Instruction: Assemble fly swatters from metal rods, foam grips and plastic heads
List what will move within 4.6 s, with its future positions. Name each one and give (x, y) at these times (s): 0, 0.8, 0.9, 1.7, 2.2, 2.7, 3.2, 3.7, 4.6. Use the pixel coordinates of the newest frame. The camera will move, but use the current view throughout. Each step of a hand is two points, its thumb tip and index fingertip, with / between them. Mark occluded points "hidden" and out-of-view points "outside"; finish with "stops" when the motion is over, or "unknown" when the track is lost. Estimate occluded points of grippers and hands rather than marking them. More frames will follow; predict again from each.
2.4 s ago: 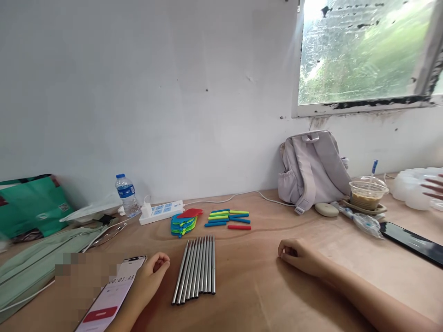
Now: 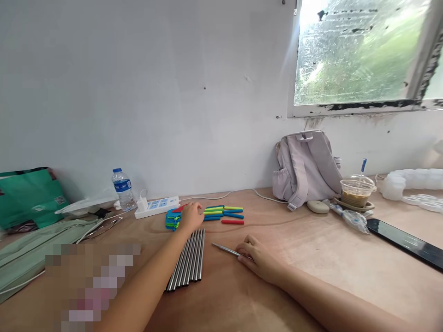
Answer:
metal rod: (234, 253) (236, 253) (236, 253) (243, 237) (239, 253) (248, 256) (252, 257) (254, 259) (262, 252)
red plastic swatter head: (181, 209) (193, 194) (195, 191) (175, 242) (182, 253) (182, 258) (186, 260) (188, 259) (208, 255)
left hand: (198, 214)/(201, 210) (194, 204)/(198, 204) (196, 195)/(199, 192) (205, 238)/(214, 233) (211, 263)/(222, 251) (210, 272)/(219, 267) (218, 270)/(223, 269) (226, 270)/(229, 265) (215, 244)/(207, 237)
right hand: (241, 259)/(236, 253) (242, 259)/(243, 253) (238, 257)/(240, 252) (245, 242)/(237, 236) (236, 257)/(229, 252) (236, 263)/(230, 259) (235, 265)/(235, 265) (231, 266)/(234, 266) (242, 256)/(239, 256)

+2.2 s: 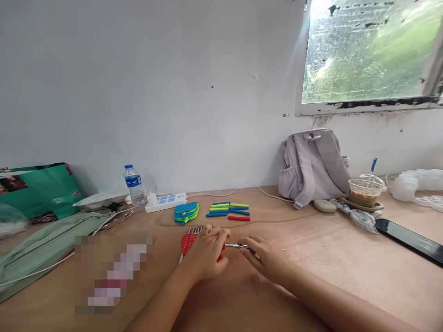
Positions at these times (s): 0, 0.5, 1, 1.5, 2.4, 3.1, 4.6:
metal rod: (246, 247) (254, 250) (259, 251) (261, 253) (268, 247) (261, 244) (211, 237)
red plastic swatter head: (192, 244) (193, 250) (196, 251) (198, 251) (217, 247) (207, 240) (163, 231)
left hand: (220, 255)/(231, 244) (220, 263)/(227, 259) (227, 262)/(231, 261) (234, 262)/(237, 258) (224, 237)/(216, 231) (214, 230)/(205, 217) (226, 240)/(222, 241)
right hand: (243, 250)/(237, 246) (244, 256)/(238, 253) (243, 258)/(242, 258) (239, 258)/(242, 259) (250, 250)/(246, 250) (246, 249)/(235, 241) (247, 227)/(237, 223)

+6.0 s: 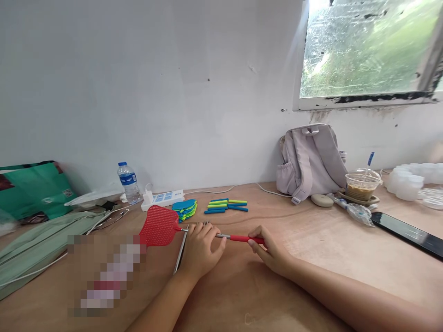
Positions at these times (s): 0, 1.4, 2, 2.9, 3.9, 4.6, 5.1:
metal rod: (209, 234) (223, 246) (224, 248) (216, 240) (224, 225) (285, 211) (282, 213)
red plastic swatter head: (160, 227) (176, 250) (174, 251) (174, 238) (185, 200) (269, 197) (268, 198)
red foam grip: (247, 239) (251, 245) (248, 248) (239, 242) (244, 237) (297, 221) (292, 224)
left hand: (221, 237)/(219, 238) (211, 242)/(215, 251) (213, 244)/(216, 253) (213, 235)/(208, 248) (213, 230)/(221, 221) (173, 227)/(173, 229) (174, 226)/(175, 228)
right hand: (251, 241)/(253, 241) (251, 244)/(255, 248) (248, 246)/(255, 252) (260, 249)/(253, 245) (245, 243)/(246, 248) (296, 221)/(295, 226) (293, 225)/(292, 231)

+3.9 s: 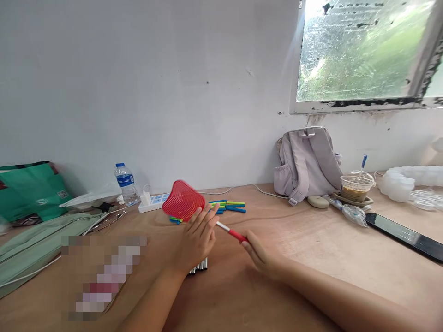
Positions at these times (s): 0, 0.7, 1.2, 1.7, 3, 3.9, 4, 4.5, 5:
metal rod: (222, 226) (282, 212) (279, 214) stops
metal rod: (178, 252) (178, 252) (178, 252) (178, 252) (178, 253) (172, 244) (172, 240) (186, 228) (197, 243)
red plastic swatter head: (183, 201) (266, 199) stops
red foam grip: (242, 238) (293, 222) (289, 225) (287, 226) (291, 231) stops
blue foam grip: (236, 209) (236, 209) (236, 209) (236, 209) (240, 215) (250, 214) (254, 212) (257, 223) (243, 250)
left hand: (211, 231)/(219, 222) (170, 228)/(171, 230) (172, 228)/(173, 229) (178, 232)/(180, 235) (180, 241)/(177, 246) (173, 244)/(175, 245) (171, 244)/(174, 242) (181, 211)/(183, 219) (190, 229)/(189, 241)
right hand: (243, 244)/(244, 249) (293, 223)/(292, 227) (290, 226)/(290, 232) (286, 229)/(287, 237) (249, 218)/(245, 217) (251, 224)/(251, 225) (252, 222)/(253, 223) (251, 233)/(250, 227) (238, 249)/(242, 248)

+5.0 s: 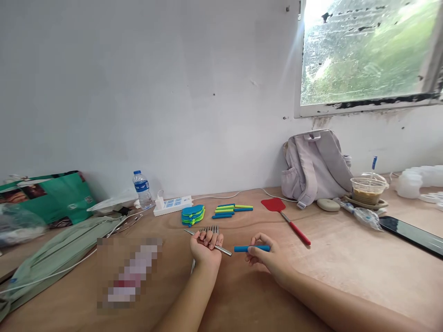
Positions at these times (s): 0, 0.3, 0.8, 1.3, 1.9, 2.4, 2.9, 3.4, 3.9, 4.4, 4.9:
metal rod: (209, 243) (208, 243) (209, 243) (214, 240) (233, 234) (245, 231) (251, 232) (250, 231) (251, 232) (251, 234) (246, 243)
blue foam grip: (252, 249) (246, 260) (244, 264) (250, 257) (255, 255) (259, 254) (269, 267) (268, 265) (269, 265) (271, 250) (270, 256)
blue plastic swatter head: (192, 210) (192, 210) (192, 210) (192, 210) (192, 210) (192, 210) (196, 210) (192, 209) (192, 212) (203, 205) (217, 224)
left hand: (202, 231)/(202, 241) (200, 231)/(200, 241) (200, 231)/(200, 242) (209, 226)/(209, 239) (232, 225)/(240, 236) (256, 237)/(259, 234) (189, 217)/(196, 207) (184, 224)/(193, 216) (185, 223)/(191, 217) (207, 212)/(212, 206) (223, 228)/(229, 225)
right hand: (248, 249)/(252, 248) (243, 262)/(251, 256) (240, 263)/(243, 257) (242, 255)/(246, 256) (248, 252)/(245, 247) (248, 249)/(244, 243) (252, 239)/(254, 248) (252, 239)/(254, 249) (252, 241)/(254, 249) (256, 243)/(255, 247) (256, 252)/(245, 238)

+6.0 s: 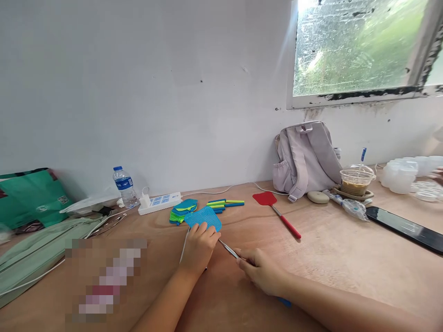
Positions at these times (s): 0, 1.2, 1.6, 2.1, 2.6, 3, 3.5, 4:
metal rod: (234, 255) (233, 252) (239, 259) (237, 250) (237, 241) (243, 242) (245, 245) (235, 247)
blue foam grip: (273, 290) (262, 269) (262, 268) (263, 267) hidden hidden hidden (257, 251)
blue plastic swatter head: (204, 220) (197, 226) (203, 229) (201, 226) (196, 237) (203, 246) (204, 249) (188, 245)
left hand: (214, 232)/(219, 237) (212, 236)/(211, 244) (220, 240)/(218, 255) (217, 237)/(223, 238) (198, 223)/(192, 213) (213, 237)/(210, 233) (215, 239)/(212, 234) (198, 235)/(195, 229)
right hand: (236, 262)/(233, 272) (242, 261)/(233, 259) (244, 267)/(236, 268) (242, 256)/(235, 257) (246, 247)/(235, 237) (250, 246)/(241, 240) (250, 250)/(240, 243) (249, 252)/(235, 246)

